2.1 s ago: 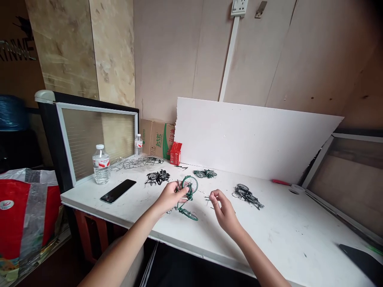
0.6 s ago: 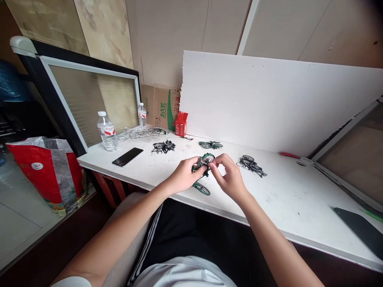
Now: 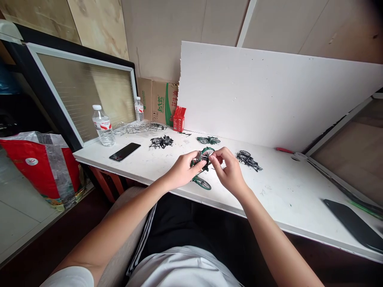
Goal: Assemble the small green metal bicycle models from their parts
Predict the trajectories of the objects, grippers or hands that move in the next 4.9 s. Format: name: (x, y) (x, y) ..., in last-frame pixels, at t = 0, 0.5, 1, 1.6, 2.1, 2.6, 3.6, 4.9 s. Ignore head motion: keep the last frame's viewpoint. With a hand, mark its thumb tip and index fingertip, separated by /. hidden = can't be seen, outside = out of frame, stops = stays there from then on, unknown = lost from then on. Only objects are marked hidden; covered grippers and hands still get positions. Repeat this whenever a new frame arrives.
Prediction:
green model bicycle being assembled: (202, 166) (202, 169) (200, 170) (188, 166) stops
left hand: (210, 162)/(208, 161) (208, 154)/(206, 162) (208, 156)/(206, 161) (192, 155)/(191, 157) (190, 157)/(189, 158) (189, 157)/(191, 159) stops
right hand: (211, 157)/(212, 161) (208, 161)/(210, 161) (207, 163)/(209, 155) (217, 168)/(213, 160) (212, 170)/(214, 155) unknown

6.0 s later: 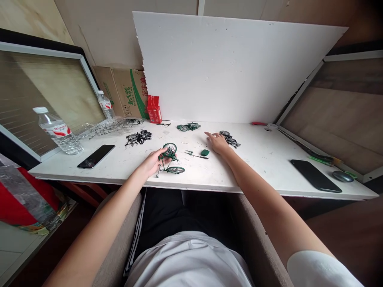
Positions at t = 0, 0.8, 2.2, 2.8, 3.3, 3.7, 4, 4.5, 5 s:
green model bicycle being assembled: (169, 159) (169, 159) (176, 159) (177, 158) (179, 157) stops
left hand: (168, 149)/(170, 150) (168, 149)/(170, 150) (179, 147)/(179, 150) (180, 147)/(179, 150) (184, 148)/(180, 145) (182, 148)/(178, 147) (184, 149)/(179, 147) (183, 151)/(180, 150) (186, 152)/(183, 149)
right hand: (211, 142)/(205, 133) (212, 147)/(205, 138) (182, 147)/(183, 141) (181, 146)/(185, 141) (181, 147)/(181, 147) (183, 149)/(183, 151) (184, 148)/(184, 151) (183, 149)/(184, 151) (182, 149)/(185, 154)

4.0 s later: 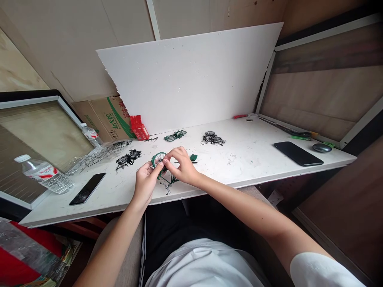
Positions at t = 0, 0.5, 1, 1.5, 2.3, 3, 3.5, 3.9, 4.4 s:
right hand: (164, 161)/(166, 164) (166, 162)/(168, 163) (165, 162)/(171, 166) (165, 164)/(171, 170) (166, 159)/(172, 169) (165, 159)/(168, 165) (167, 160)/(167, 157) stops

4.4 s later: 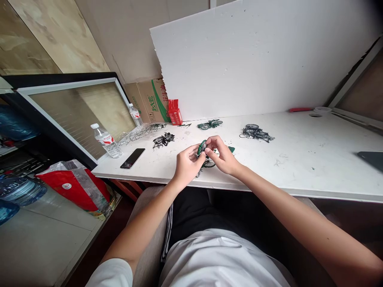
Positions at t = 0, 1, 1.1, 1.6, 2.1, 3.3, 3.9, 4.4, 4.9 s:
green model bicycle being assembled: (204, 155) (204, 152) (205, 153) (203, 152) (203, 152) (199, 150) (199, 145) (205, 139) (195, 141)
left hand: (208, 152)/(206, 145) (207, 152)/(208, 142) (207, 152)/(208, 143) (208, 151)/(206, 143) (208, 152)/(204, 142) (201, 152)/(201, 136) (201, 152)/(191, 129) (201, 147)/(205, 141) (203, 151)/(197, 142)
right hand: (207, 150)/(206, 145) (209, 147)/(208, 145) (211, 146)/(207, 145) (205, 152)/(208, 150) (207, 149)/(208, 149) (209, 147)/(207, 146) (205, 152)/(205, 149) (212, 148)/(213, 147) (212, 156)/(204, 146)

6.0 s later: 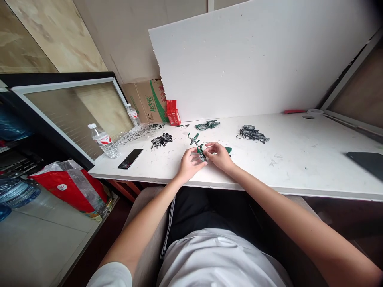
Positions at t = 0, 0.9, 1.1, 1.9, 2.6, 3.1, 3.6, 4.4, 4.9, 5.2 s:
left hand: (209, 163)/(200, 150) (209, 163)/(200, 150) (209, 163)/(200, 150) (208, 165)/(202, 151) (203, 158)/(195, 149) (204, 158)/(195, 149) (205, 162)/(195, 151) (204, 160)/(196, 150) (201, 156)/(196, 150) (197, 153)/(194, 149)
right hand: (204, 152)/(206, 147) (204, 152)/(205, 155) (204, 151)/(204, 153) (204, 153)/(207, 157) (202, 155)/(202, 156) (203, 155)/(202, 157) (202, 155)/(202, 158) (202, 155)/(202, 158) (202, 155)/(200, 156) (197, 163)/(197, 155)

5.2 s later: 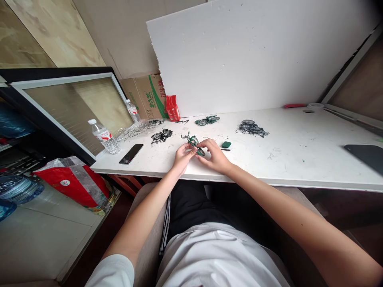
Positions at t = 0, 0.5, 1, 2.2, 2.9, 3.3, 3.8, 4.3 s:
left hand: (196, 147)/(194, 143) (197, 149)/(193, 143) (190, 147)/(178, 144) (194, 146)/(191, 140) (198, 148)/(196, 143) stops
right hand: (197, 156)/(197, 148) (201, 151)/(201, 149) (203, 149)/(201, 147) (201, 148)/(204, 149) (202, 148)/(204, 147) (207, 144)/(204, 144) (204, 149)/(204, 150) (204, 149)/(204, 152)

